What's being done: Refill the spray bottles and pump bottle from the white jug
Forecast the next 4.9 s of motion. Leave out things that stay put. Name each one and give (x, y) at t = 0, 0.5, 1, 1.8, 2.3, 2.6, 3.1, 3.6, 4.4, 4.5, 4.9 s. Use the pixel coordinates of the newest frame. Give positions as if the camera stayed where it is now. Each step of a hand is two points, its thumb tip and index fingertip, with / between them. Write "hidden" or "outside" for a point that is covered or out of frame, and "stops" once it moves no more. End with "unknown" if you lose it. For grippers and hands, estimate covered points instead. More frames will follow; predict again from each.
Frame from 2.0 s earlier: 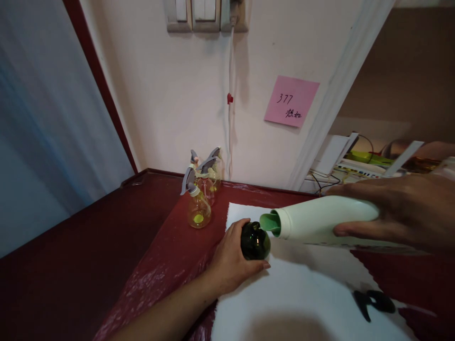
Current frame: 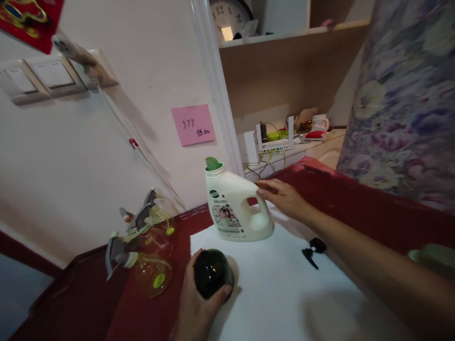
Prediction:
black pump head: (314, 251) (316, 251) (304, 249) (197, 214) (193, 253) (198, 258) (198, 259) (197, 259) (205, 251) stops
left hand: (224, 280)/(201, 252) (224, 275)/(201, 250) (225, 283)/(202, 252) (233, 294)/(206, 255) (235, 295)/(208, 255) stops
right hand: (258, 192)/(255, 186) (332, 243)/(309, 248) (305, 253)/(293, 248) (199, 230)/(198, 212) (197, 268)/(195, 260) (208, 275)/(200, 271) (202, 273)/(201, 265) (204, 280)/(200, 262) (201, 279)/(203, 254) (202, 277)/(201, 257) (204, 280)/(197, 255)

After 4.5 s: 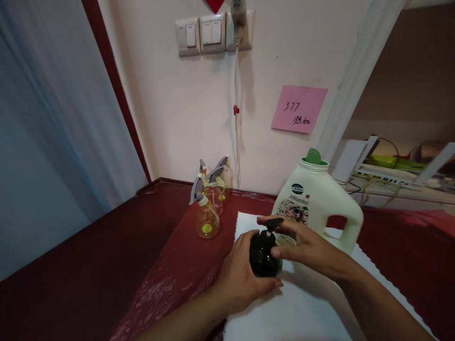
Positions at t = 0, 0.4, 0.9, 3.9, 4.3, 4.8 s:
dark green round bottle: (265, 255) (265, 255) (258, 254) (395, 224) (389, 227) (389, 227)
black pump head: (272, 228) (275, 231) (266, 230) (415, 199) (411, 203) (411, 203)
left hand: (283, 287)/(260, 233) (283, 287)/(260, 233) (277, 282)/(259, 232) outside (295, 235)/(271, 218) (199, 221)/(183, 209)
right hand: (267, 248)/(261, 230) (268, 252)/(259, 226) (264, 258)/(258, 225) outside/(302, 323) (326, 340)/outside (336, 337)/outside

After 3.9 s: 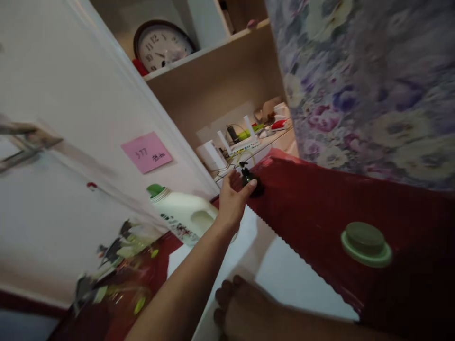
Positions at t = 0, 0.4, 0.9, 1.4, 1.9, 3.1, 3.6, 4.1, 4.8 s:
clear yellow spray bottle: (128, 299) (128, 299) (128, 299) (127, 310) (141, 310) (209, 317) (212, 306) (218, 308) (216, 311)
grey trigger spray head with tube: (85, 292) (85, 292) (85, 292) (87, 302) (80, 305) hidden hidden outside (138, 338)
left hand: (253, 181)/(236, 171) (139, 289)/(139, 279) (112, 328)/(95, 330) (140, 306)/(126, 297) (149, 319)/(146, 291) unknown
right hand: outside/(220, 323) (226, 323)/(229, 330) (227, 314)/(232, 328) (221, 315)/(226, 326) (221, 318)/(206, 301) outside/(207, 284) (223, 336)/(210, 274) (235, 325)/(216, 276) (230, 334)/(215, 278)

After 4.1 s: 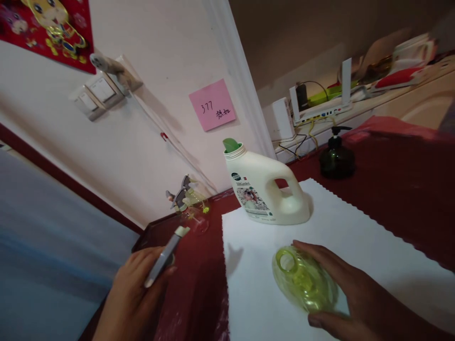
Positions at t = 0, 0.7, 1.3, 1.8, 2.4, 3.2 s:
white jug with green spout: (262, 188) (262, 188) (262, 188) (262, 188) (264, 194) (284, 197)
clear yellow spray bottle: (304, 279) (302, 282) (304, 281) (252, 250) stops
grey trigger spray head with tube: (164, 260) (201, 266) (200, 270) stops
left hand: (176, 268)/(177, 254) (185, 273)/(196, 267) (329, 331)/(292, 244) (260, 260)/(244, 227) (261, 263)/(248, 229) (263, 264)/(247, 231)
right hand: (320, 302)/(295, 246) (316, 309)/(290, 247) (310, 300)/(289, 245) (325, 251)/(309, 214) (267, 179)/(277, 179) (279, 177)/(297, 170)

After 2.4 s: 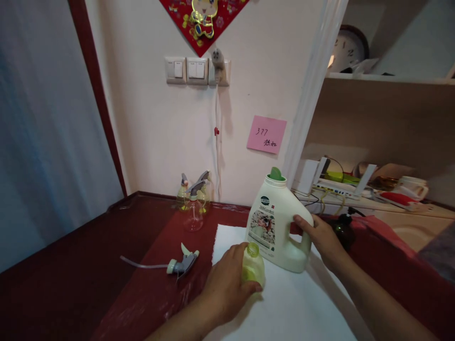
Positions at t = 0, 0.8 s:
white jug with green spout: (277, 225) (308, 238)
right hand: (293, 214)/(295, 219) (321, 219)/(327, 221)

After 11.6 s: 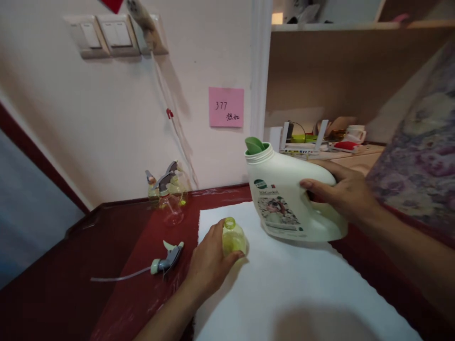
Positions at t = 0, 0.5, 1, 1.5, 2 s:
white jug with green spout: (291, 197) (274, 199) stops
left hand: (237, 250)/(228, 221) (235, 248)/(227, 220) (239, 245)/(219, 214) (149, 195)/(164, 196) (156, 279)/(170, 253)
right hand: (299, 180)/(299, 168) (291, 185)/(290, 178) (308, 195)/(317, 176) (230, 257)/(238, 215) (232, 254)/(234, 220)

